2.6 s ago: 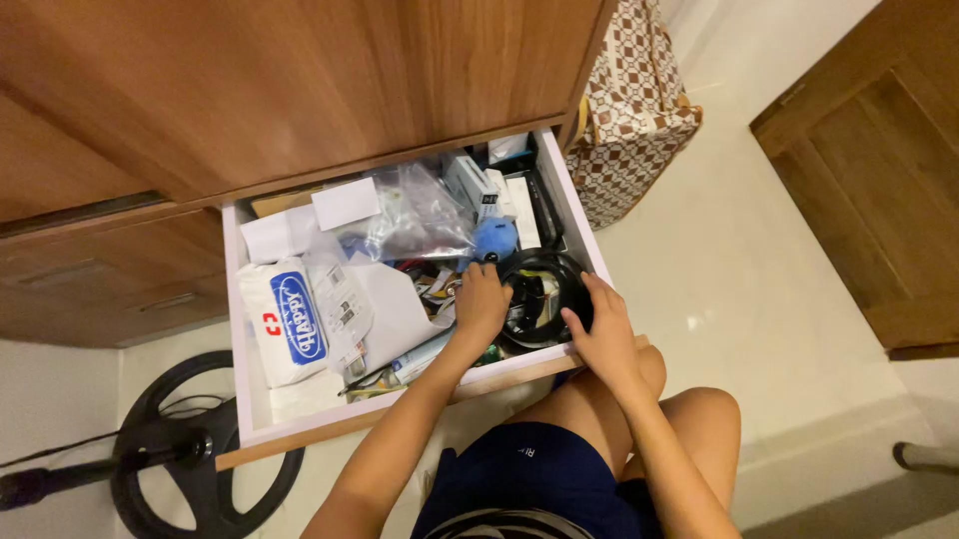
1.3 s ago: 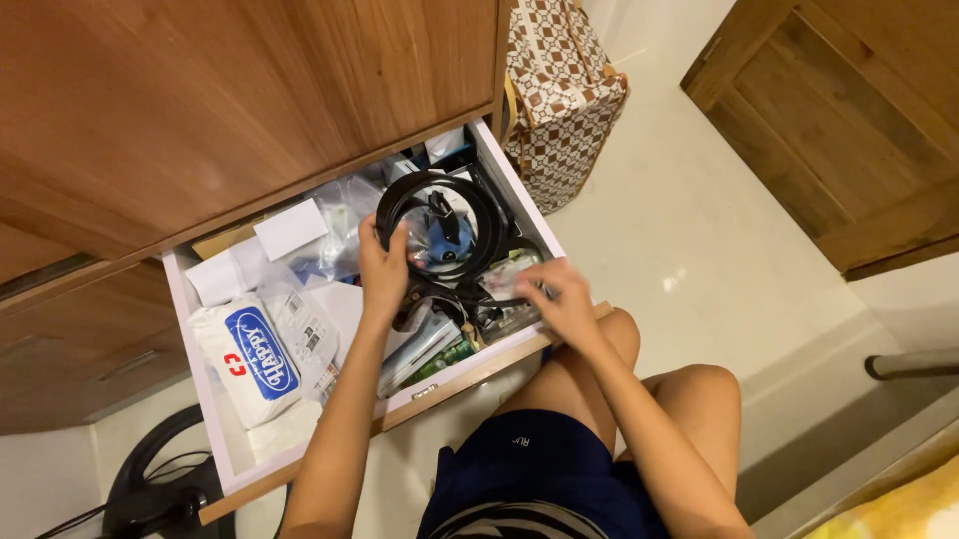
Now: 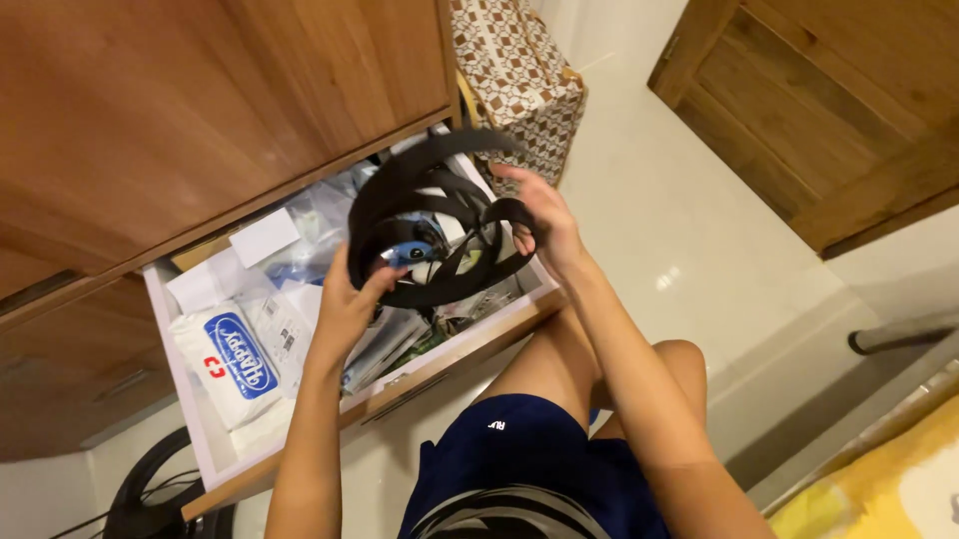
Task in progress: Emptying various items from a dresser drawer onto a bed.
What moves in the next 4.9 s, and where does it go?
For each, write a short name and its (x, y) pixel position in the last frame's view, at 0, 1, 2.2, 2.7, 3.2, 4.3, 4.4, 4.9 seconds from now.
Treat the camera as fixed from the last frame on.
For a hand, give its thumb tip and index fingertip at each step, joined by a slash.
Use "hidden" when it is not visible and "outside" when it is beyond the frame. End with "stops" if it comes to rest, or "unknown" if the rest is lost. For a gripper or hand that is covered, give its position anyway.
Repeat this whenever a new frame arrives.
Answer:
coiled black belts: (437, 225) (469, 264) (399, 245) (637, 271) outside outside outside outside
left hand: (388, 266)/(379, 246) (453, 272)/(454, 251) (378, 255)/(371, 248) (575, 249)/(583, 221) (938, 451)/(946, 422) outside outside (925, 512)/(951, 457)
right hand: (529, 187)/(497, 174) (488, 179)/(491, 192) (546, 152)/(538, 154) (645, 317)/(680, 252) outside outside outside outside

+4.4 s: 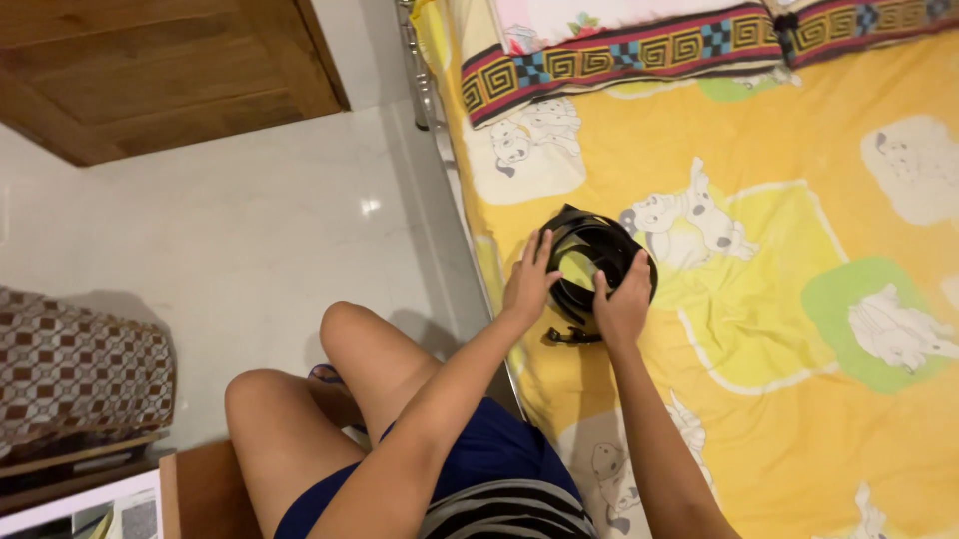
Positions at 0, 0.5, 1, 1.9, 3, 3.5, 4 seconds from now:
coiled black belts: (596, 266) (576, 276) (497, 422) hidden hidden hidden hidden
left hand: (560, 274)/(545, 227) (523, 279)/(496, 234) (177, 500)/(135, 491) outside outside outside outside
right hand: (600, 272)/(644, 247) (556, 277)/(605, 243) (181, 505)/(150, 475) outside outside outside outside

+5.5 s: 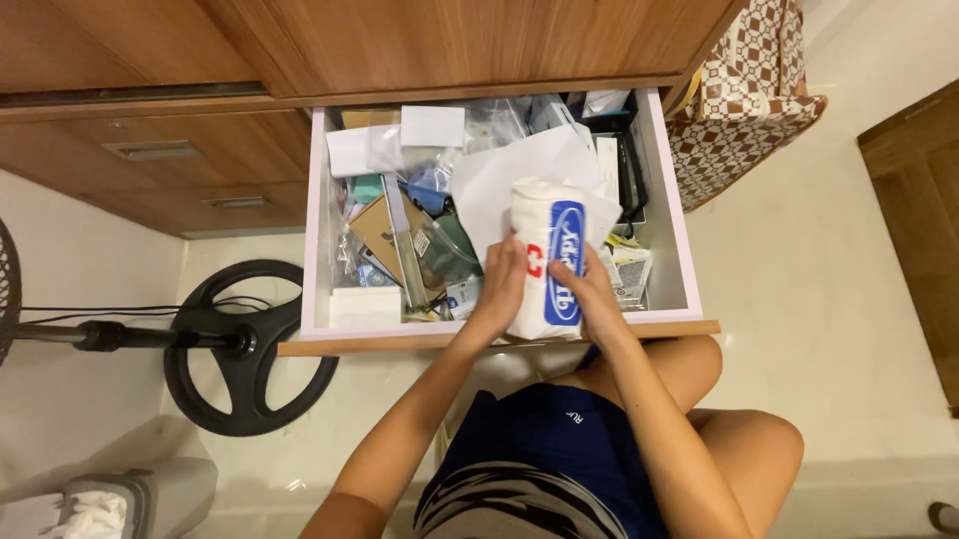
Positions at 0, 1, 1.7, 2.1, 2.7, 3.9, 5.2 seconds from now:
white envelope: (506, 180) (564, 196) (633, 214) (639, 208) (666, 215) outside outside
Happy cotton pack: (548, 260) (625, 249) (719, 260) (724, 264) (761, 282) outside outside
white printed blister pack: hidden (575, 252) (648, 264) (652, 259) (682, 279) hidden hidden
metal ruler with white sleeve: (402, 240) (384, 223) (518, 289) (483, 282) (488, 266) outside outside
light blue pen box: (465, 296) (465, 296) (487, 304) (497, 307) (491, 300) outside outside
left hand: (520, 246)/(519, 231) (398, 237)/(396, 248) (505, 310)/(500, 295) (470, 298)/(482, 277) (456, 291)/(447, 265) outside outside
right hand: (559, 261)/(556, 240) (638, 249)/(625, 240) (739, 273)/(717, 252) (741, 273)/(718, 251) (775, 292)/(746, 265) outside outside

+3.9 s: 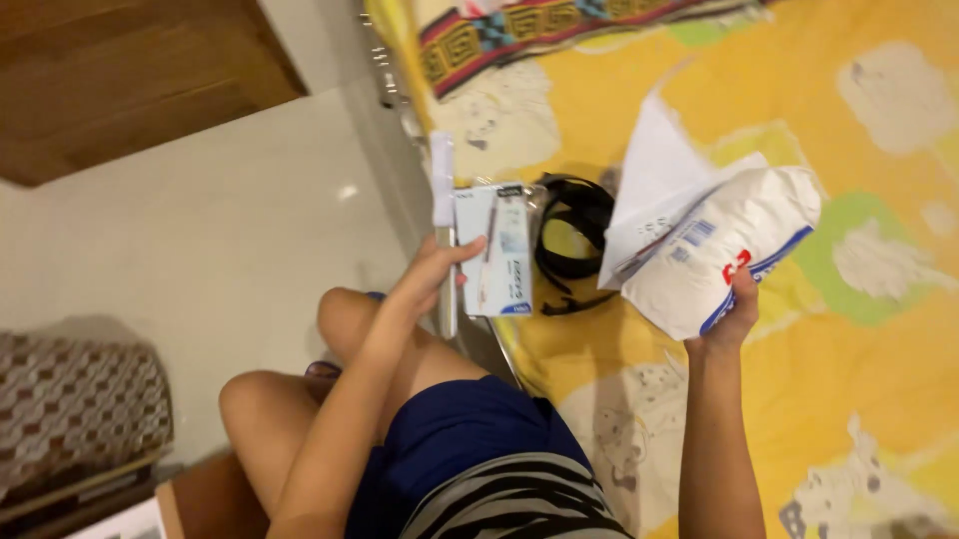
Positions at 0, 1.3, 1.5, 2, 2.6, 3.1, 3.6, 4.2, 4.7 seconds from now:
white envelope: (656, 183) (661, 125) (683, 165) (686, 154) (677, 169) (677, 169) (677, 169) hidden hidden
Happy cotton pack: (722, 250) (675, 192) (676, 253) (667, 233) (675, 238) (690, 218) (661, 290) hidden hidden
metal ruler with white sleeve: (445, 228) (511, 121) (529, 175) (577, 190) (629, 182) (648, 216) (623, 266) hidden hidden
light blue pen box: (496, 250) (561, 126) (578, 181) (616, 207) (635, 227) (615, 211) (602, 254) hidden hidden
left hand: (483, 241)/(483, 238) (534, 125)/(531, 131) (550, 178)/(546, 185) (596, 205)/(587, 208) (631, 212)/(611, 184) (621, 236)/(631, 222) (465, 293)/(457, 268) outside outside
right hand: (740, 275)/(715, 236) (680, 194)/(666, 184) (677, 253)/(681, 240) (657, 232)/(660, 240) (657, 250)/(701, 232) (632, 254)/(649, 225) (481, 280)/(483, 253) outside outside

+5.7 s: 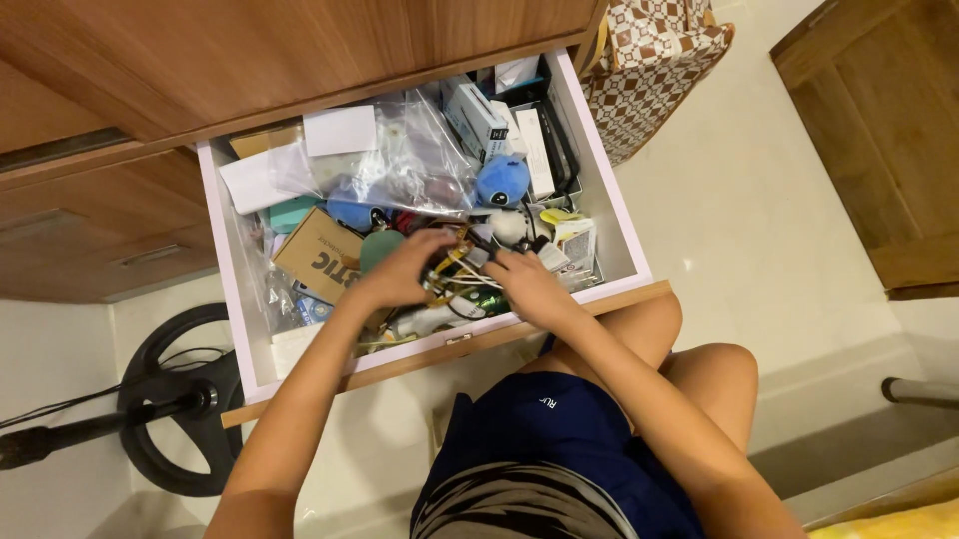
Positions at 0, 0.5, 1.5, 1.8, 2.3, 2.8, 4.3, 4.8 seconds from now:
bundle of black and white cables: (465, 277) (545, 242) (449, 276) (402, 242) (359, 208) (395, 217) (423, 282) (459, 283)
white printed paper slips: (449, 278) (449, 278) (449, 278) (449, 278) (449, 278) hidden (447, 285) (474, 288)
left hand: (441, 294)/(454, 240) (445, 243)/(451, 214) (455, 281)/(449, 248) (362, 244)/(363, 237) (315, 207)/(329, 212) (356, 220)/(353, 212) (396, 266)/(395, 265) (436, 269)/(438, 271)
right hand: (509, 285)/(485, 271) (563, 223)/(559, 212) (448, 280)/(450, 258) (512, 223)/(515, 232) (493, 262)/(491, 258) (478, 271)/(467, 264) (579, 233)/(573, 220) (562, 259)/(559, 245)

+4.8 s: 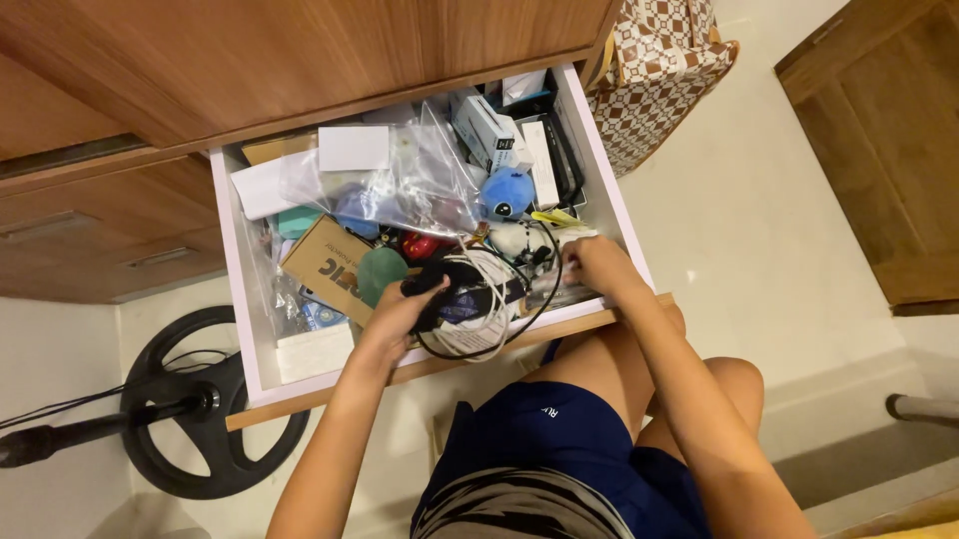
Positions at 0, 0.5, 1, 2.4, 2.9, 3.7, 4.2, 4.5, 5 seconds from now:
bundle of black and white cables: (465, 296) (468, 277) (460, 260) (395, 277) (549, 326) (548, 338) (571, 286) (593, 202) (839, 421)
white printed paper slips: (482, 302) (487, 282) (524, 273) (431, 282) (605, 348) (580, 370) (588, 339) (641, 260) (883, 518)
blue plush toy: (506, 193) (506, 193) (506, 193) (506, 193) (506, 193) (501, 242) (492, 273) stops
left hand: (444, 282)/(445, 284) (437, 259)/(443, 259) (433, 270)/(443, 269) (370, 281)/(375, 275) (524, 318)/(526, 325) (537, 349)/(543, 292) (550, 294)/(560, 284) (593, 226)/(601, 244) (851, 438)/(854, 425)
right hand: (568, 275)/(565, 261) (585, 266)/(582, 261) (544, 313)/(531, 301) (439, 288)/(441, 242) (559, 258)/(564, 233) (570, 275)/(562, 251) (646, 264)/(620, 234) (659, 298)/(630, 285) outside/(874, 465)

